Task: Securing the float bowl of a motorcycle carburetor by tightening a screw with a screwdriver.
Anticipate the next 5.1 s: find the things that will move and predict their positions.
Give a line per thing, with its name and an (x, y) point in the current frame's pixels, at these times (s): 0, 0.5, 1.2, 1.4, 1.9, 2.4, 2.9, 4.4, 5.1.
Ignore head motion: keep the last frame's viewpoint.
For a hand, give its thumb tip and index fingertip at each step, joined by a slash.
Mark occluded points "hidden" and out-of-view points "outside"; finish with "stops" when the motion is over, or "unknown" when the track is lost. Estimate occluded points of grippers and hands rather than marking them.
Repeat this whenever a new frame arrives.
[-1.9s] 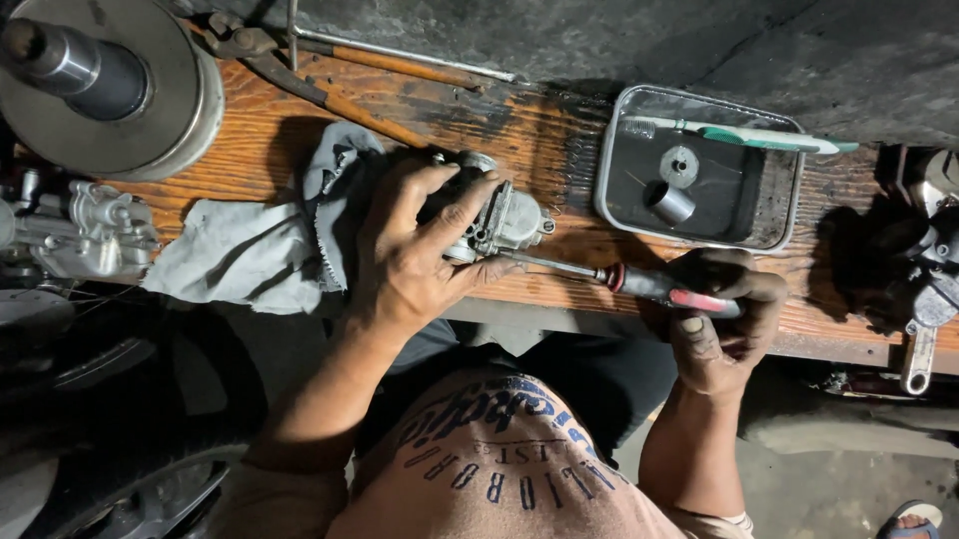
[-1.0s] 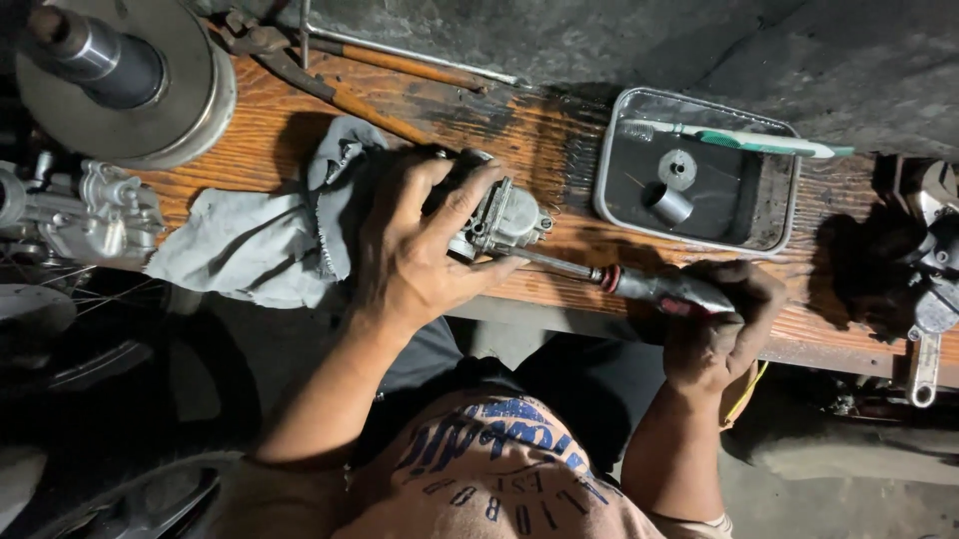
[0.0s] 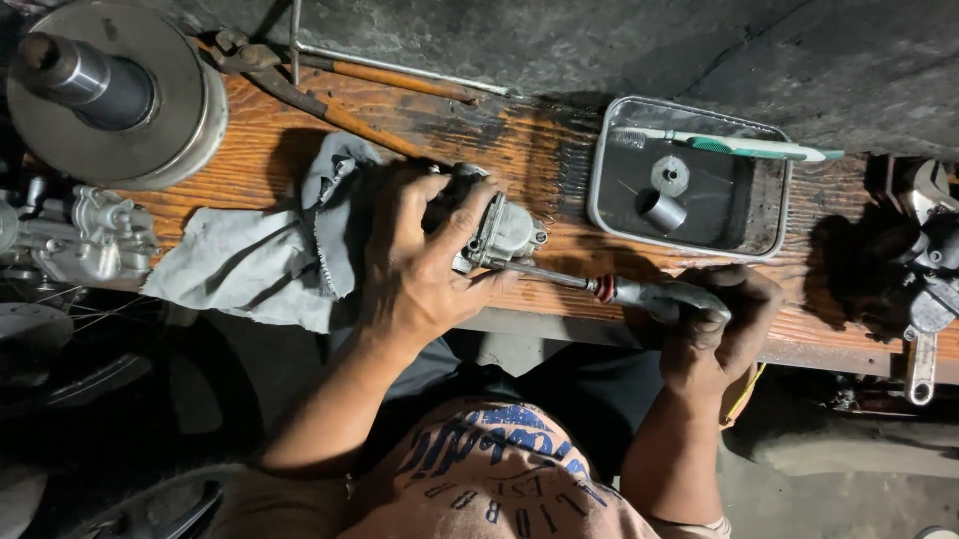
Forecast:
right hand: (711, 325)/(719, 284) (713, 324)/(729, 278) (713, 322)/(730, 276) (684, 295)/(718, 276) (692, 317)/(733, 278) (702, 321)/(723, 287) (715, 318)/(723, 285) (717, 315)/(723, 277) (719, 324)/(718, 290)

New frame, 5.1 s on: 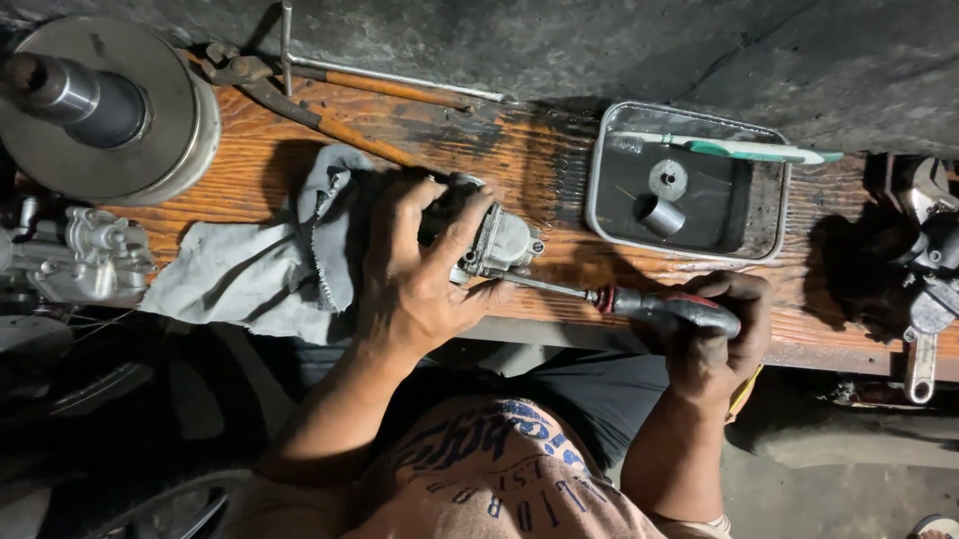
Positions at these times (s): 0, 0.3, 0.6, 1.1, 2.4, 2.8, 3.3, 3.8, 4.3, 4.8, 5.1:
right hand: (721, 330)/(719, 294) (680, 340)/(729, 291) (733, 320)/(725, 290) (707, 334)/(729, 275) (702, 325)/(731, 284) (697, 334)/(728, 300) (701, 321)/(725, 275) (685, 338)/(732, 285) (694, 330)/(748, 283) (712, 320)/(731, 281) (680, 346)/(761, 283)

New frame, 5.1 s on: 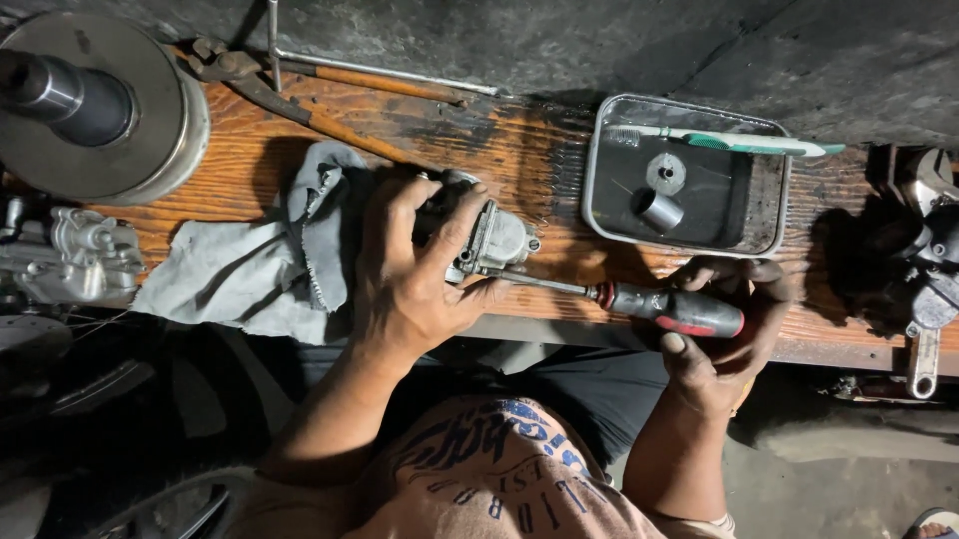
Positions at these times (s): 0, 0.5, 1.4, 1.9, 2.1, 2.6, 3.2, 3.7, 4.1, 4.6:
silver carburetor with float bowl: (475, 229) (476, 231) (477, 231) (469, 229) (466, 228) (469, 216) (452, 206) (474, 199) (489, 196) (497, 198)
red and black screwdriver: (620, 298) (620, 298) (664, 288) (669, 281) (668, 285) (660, 293) (658, 291) (649, 292) (646, 289) (643, 287)
left hand: (515, 268)/(478, 190) (511, 265)/(480, 190) (523, 268)/(482, 190) (508, 282)/(455, 189) (495, 284)/(448, 181) (493, 254)/(454, 177) (444, 194)/(460, 159) (506, 165)/(488, 198) (530, 161)/(505, 186) (541, 155)/(520, 153)
right hand: (679, 344)/(760, 280) (674, 338)/(724, 299) (736, 328)/(774, 301) (753, 333)/(773, 301) (751, 333)/(774, 301) (742, 335)/(766, 307) (740, 334)/(762, 305) (732, 332)/(754, 303) (730, 330)/(746, 295) (721, 327)/(742, 292)

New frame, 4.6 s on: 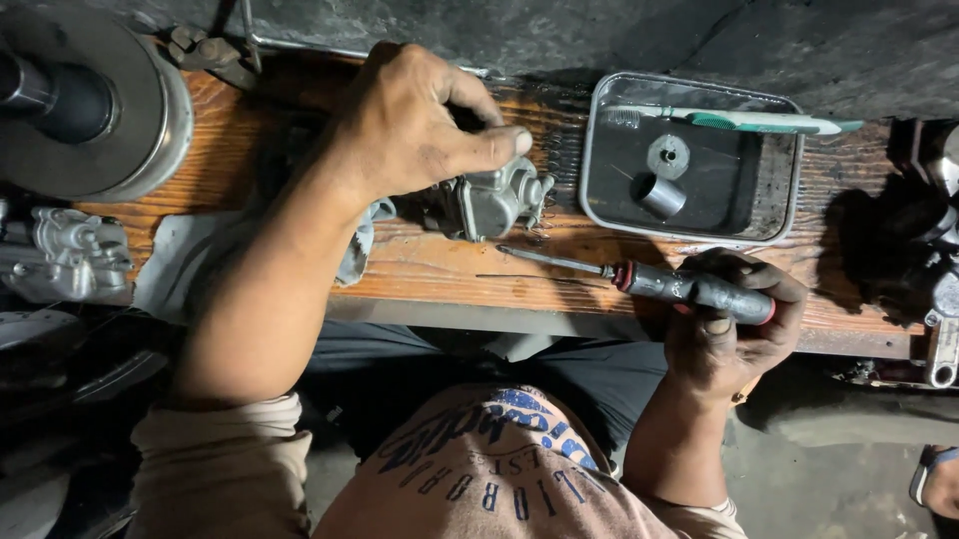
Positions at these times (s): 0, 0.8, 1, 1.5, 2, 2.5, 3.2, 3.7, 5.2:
left hand: (526, 142)/(506, 140) (519, 207)/(493, 141) (516, 213)/(503, 145) (516, 190)/(490, 147) (514, 196)/(496, 151) (516, 196)/(496, 154) (526, 203)/(493, 163) (528, 202)/(495, 163) (531, 188)/(485, 167)
right hand: (719, 321)/(744, 283) (723, 312)/(742, 276) (724, 317)/(744, 278) (719, 318)/(738, 280) (719, 315)/(735, 278) (717, 320)/(737, 278) (726, 305)/(729, 271) (757, 308)/(737, 279) (711, 307)/(746, 278)

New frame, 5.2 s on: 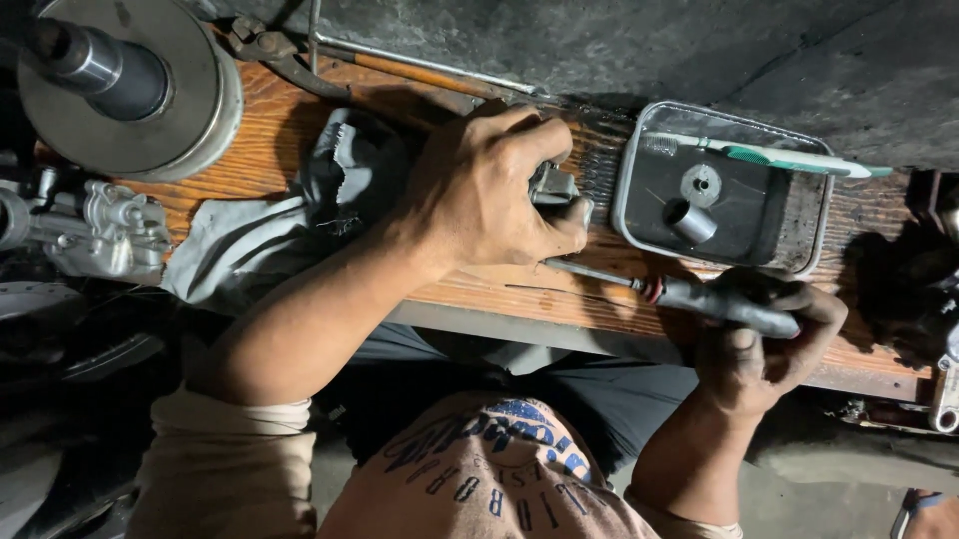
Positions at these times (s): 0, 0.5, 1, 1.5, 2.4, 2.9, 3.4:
right hand: (747, 334)/(778, 308) (778, 334)/(778, 305) (796, 343)/(776, 306) (664, 285)/(774, 291) (749, 333)/(785, 294) (744, 339)/(788, 299) (740, 341)/(784, 298)

